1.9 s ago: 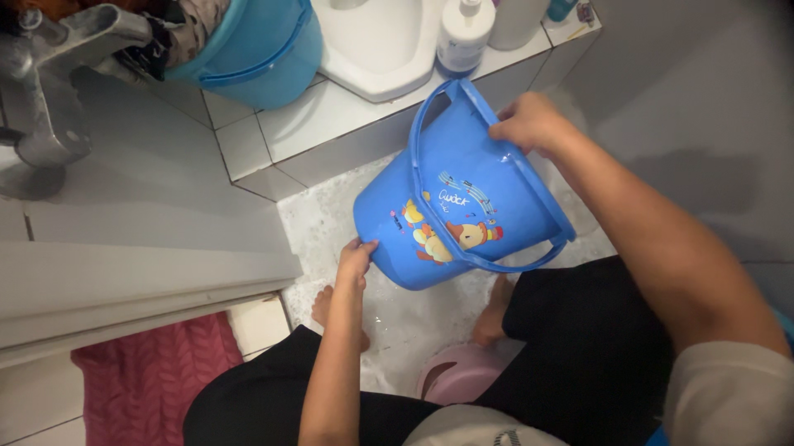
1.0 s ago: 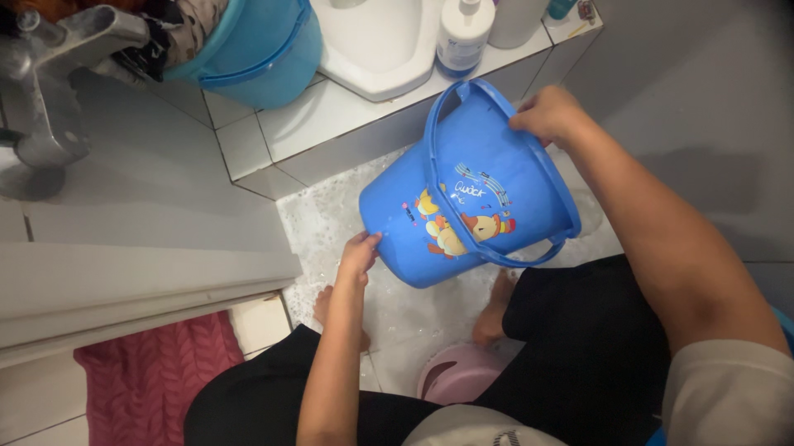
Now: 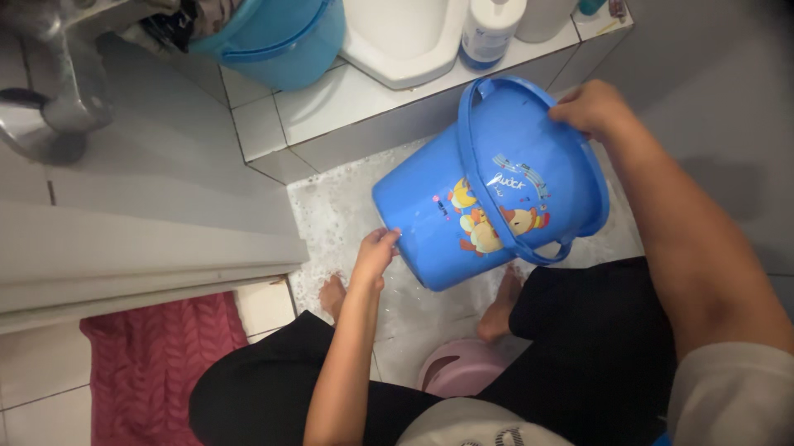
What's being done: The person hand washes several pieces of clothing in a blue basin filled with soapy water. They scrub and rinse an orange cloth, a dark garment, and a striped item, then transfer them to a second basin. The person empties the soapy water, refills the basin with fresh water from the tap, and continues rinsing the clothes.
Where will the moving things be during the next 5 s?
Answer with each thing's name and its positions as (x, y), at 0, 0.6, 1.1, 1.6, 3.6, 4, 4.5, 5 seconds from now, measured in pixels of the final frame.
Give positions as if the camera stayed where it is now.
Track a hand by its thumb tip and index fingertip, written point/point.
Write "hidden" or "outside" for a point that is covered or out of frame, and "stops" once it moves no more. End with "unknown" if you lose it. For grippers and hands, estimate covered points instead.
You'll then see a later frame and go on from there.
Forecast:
blue bucket with duck print: (491, 188) (481, 188) (434, 227) (397, 201) (352, 174) (359, 178) (398, 186) (403, 182)
left hand: (397, 230)/(393, 230) (374, 225)/(375, 211) (339, 283)/(340, 282) (304, 218)/(277, 212) (275, 214)/(252, 222) (288, 204)/(264, 210) (318, 190)/(292, 189) (319, 195)/(292, 193)
right hand: (552, 115)/(561, 110) (570, 87)/(582, 83) (444, 190)/(434, 161) (388, 289)/(369, 276) unknown

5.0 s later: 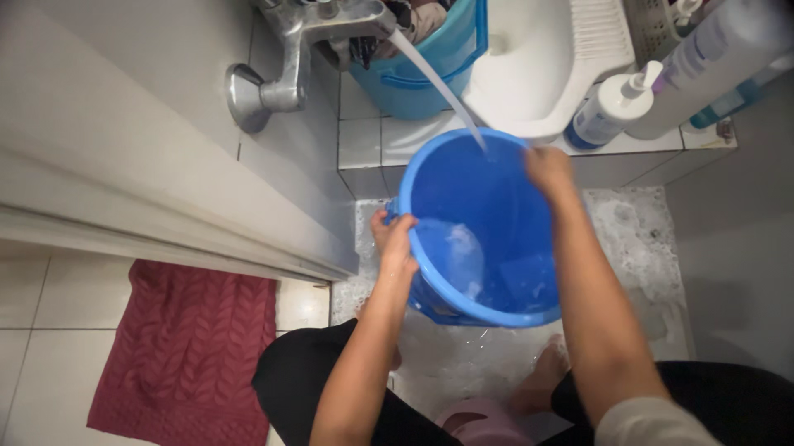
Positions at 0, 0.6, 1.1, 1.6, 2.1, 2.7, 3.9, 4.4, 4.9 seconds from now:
blue bucket with duck print: (486, 230) (471, 235) (475, 244) (468, 247) (467, 242) (487, 236) (506, 250) (484, 282) (472, 294)
left hand: (412, 218)/(384, 208) (414, 273)/(398, 264) (388, 240)/(386, 237) (397, 280)/(394, 275) (415, 285)/(410, 284) (390, 238)/(389, 238) (409, 232)/(401, 226) (441, 269)/(435, 257) (472, 281)/(470, 274)
right hand: (524, 153)/(526, 157) (547, 202)/(545, 194) (512, 161)/(519, 146) (468, 174)/(467, 182) (545, 210)/(552, 182) (537, 165)/(538, 147) (583, 313)/(566, 311) (575, 294)/(559, 275) (476, 281)/(483, 271)

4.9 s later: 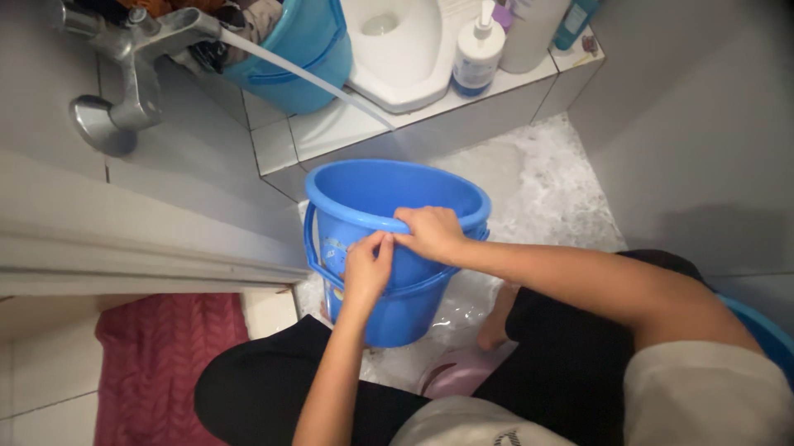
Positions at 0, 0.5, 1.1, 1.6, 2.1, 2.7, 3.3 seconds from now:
blue bucket with duck print: (395, 248) (427, 250) (456, 256) (446, 267) (412, 209) (392, 198) (402, 194)
left hand: (390, 235)/(391, 231) (397, 230)/(385, 208) (382, 210)/(376, 201) (361, 184)/(369, 192) (347, 256)/(333, 242) (360, 266)/(314, 267) (436, 267)/(415, 253)
right hand: (391, 234)/(398, 223) (469, 172)/(475, 183) (488, 171)/(493, 184) (465, 173)/(470, 180) (457, 278)/(444, 273) (467, 271)/(442, 233) (696, 253)/(701, 225)

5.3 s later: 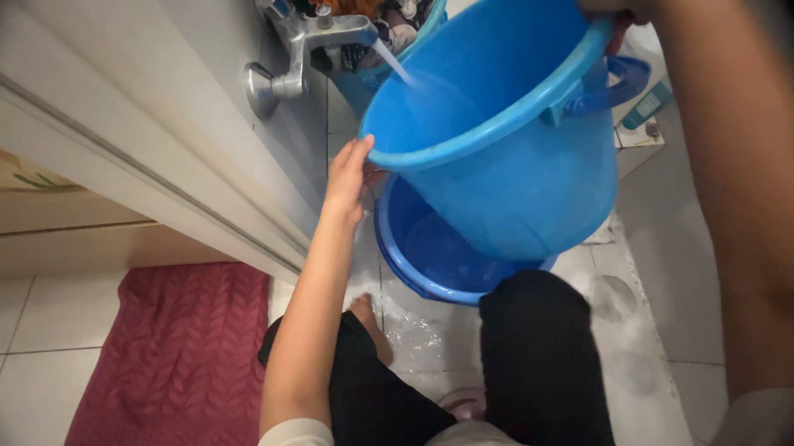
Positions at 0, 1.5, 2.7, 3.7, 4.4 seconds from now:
blue bucket with duck print: (447, 254) (447, 254) (447, 254) (523, 208) (496, 208)
plain turquoise bucket: (502, 124) (700, 179) (679, 179) (686, 269) (619, 276)
left hand: (368, 140)/(376, 138) (528, 168)/(524, 149) (719, 267)/(727, 265) (559, 279)/(541, 251) (526, 286)/(512, 271)
right hand: (588, 9)/(595, 17) outside (668, 219)/(663, 204) outside (634, 245)/(640, 236)

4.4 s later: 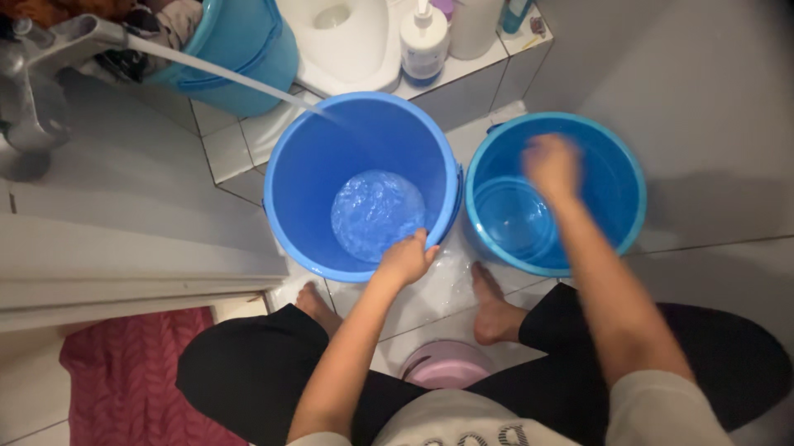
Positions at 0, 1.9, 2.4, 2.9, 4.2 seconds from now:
blue bucket with duck print: (362, 188) (397, 177) (398, 180) (390, 178) (341, 191)
black garment: outside outside outside hidden (402, 89)
left hand: (437, 247)/(423, 235) (308, 215)/(290, 202) (307, 216)/(297, 208) (305, 218)/(295, 209) outside
right hand: (536, 162)/(540, 150) (142, 16)/outside outside unknown

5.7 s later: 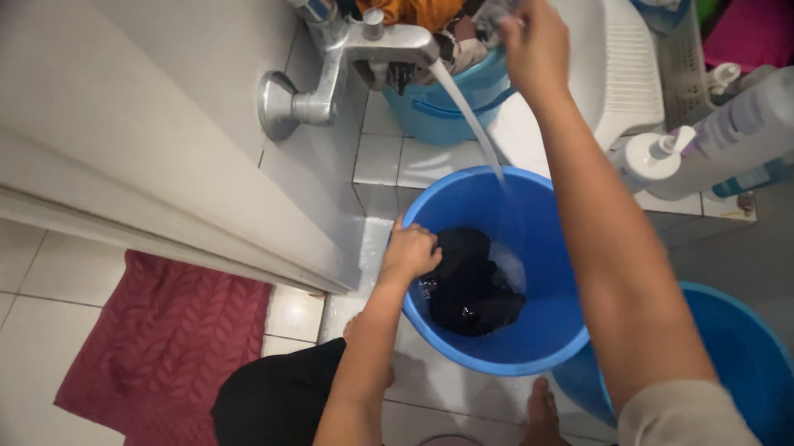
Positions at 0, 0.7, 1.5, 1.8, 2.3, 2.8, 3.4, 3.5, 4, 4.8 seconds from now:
grey and black striped garment: (496, 17) (493, 245) (492, 255) (488, 253) (499, 201) (493, 173) (480, 171) (479, 173) (491, 186) (488, 170)
left hand: (439, 252)/(428, 250) (433, 251)/(425, 249) (431, 253)/(420, 249) (431, 253)/(420, 247) (442, 240)/(441, 226) (461, 147)/(456, 144) (451, 170)/(464, 186) (455, 180)/(475, 202) (486, 164)/(502, 174) (493, 183)/(485, 176)
right hand: (509, 27)/(520, 22) (491, 248)/(494, 244) (482, 258)/(492, 253) (478, 260)/(495, 252) (515, 185)/(514, 180) (536, 120)/(533, 97) (491, 145)/(491, 139) (496, 150)/(493, 145) (517, 149)/(512, 143) (498, 131)/(486, 147)

